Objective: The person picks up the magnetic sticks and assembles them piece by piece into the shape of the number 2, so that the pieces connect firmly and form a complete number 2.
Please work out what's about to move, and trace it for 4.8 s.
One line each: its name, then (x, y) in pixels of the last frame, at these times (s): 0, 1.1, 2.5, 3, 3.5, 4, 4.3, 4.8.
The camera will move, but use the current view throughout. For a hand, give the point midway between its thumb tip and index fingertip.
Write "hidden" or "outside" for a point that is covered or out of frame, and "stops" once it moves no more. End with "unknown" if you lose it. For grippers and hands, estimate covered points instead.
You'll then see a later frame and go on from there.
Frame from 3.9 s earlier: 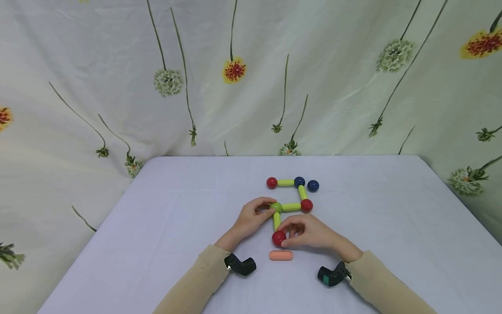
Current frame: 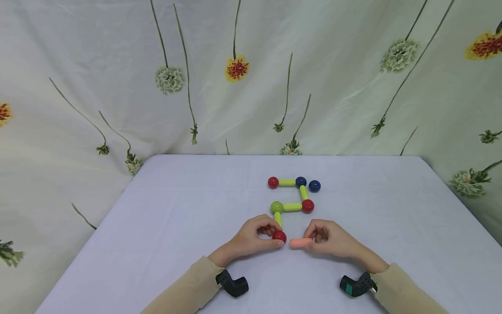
right hand: (294, 242) (293, 239) (293, 237) (292, 236) (296, 227) (308, 203) (311, 193) (307, 187)

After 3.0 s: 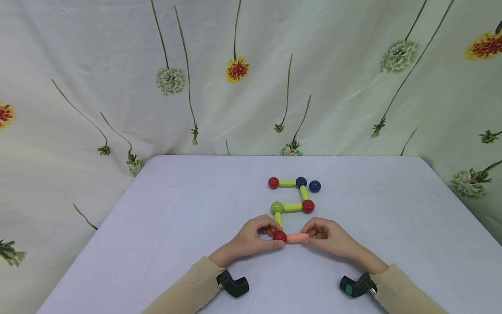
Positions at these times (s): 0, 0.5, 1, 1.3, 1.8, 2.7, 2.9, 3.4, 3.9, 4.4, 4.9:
blue magnetic ball: (315, 187) (315, 187) (315, 187) (315, 187) (315, 187) (317, 188) (319, 189) (321, 193) (321, 202) (319, 213) (318, 217)
right hand: (293, 236) (296, 227) (308, 203) (311, 194) (308, 187) (307, 186) (308, 186) (311, 189) (309, 199) (307, 211) (305, 217)

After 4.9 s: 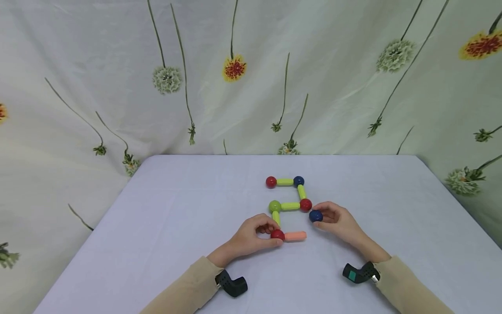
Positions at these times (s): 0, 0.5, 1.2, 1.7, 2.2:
blue magnetic ball: (315, 216) (314, 221) (311, 227) (310, 230) (310, 231)
right hand: (303, 216) (301, 221) (300, 226) stops

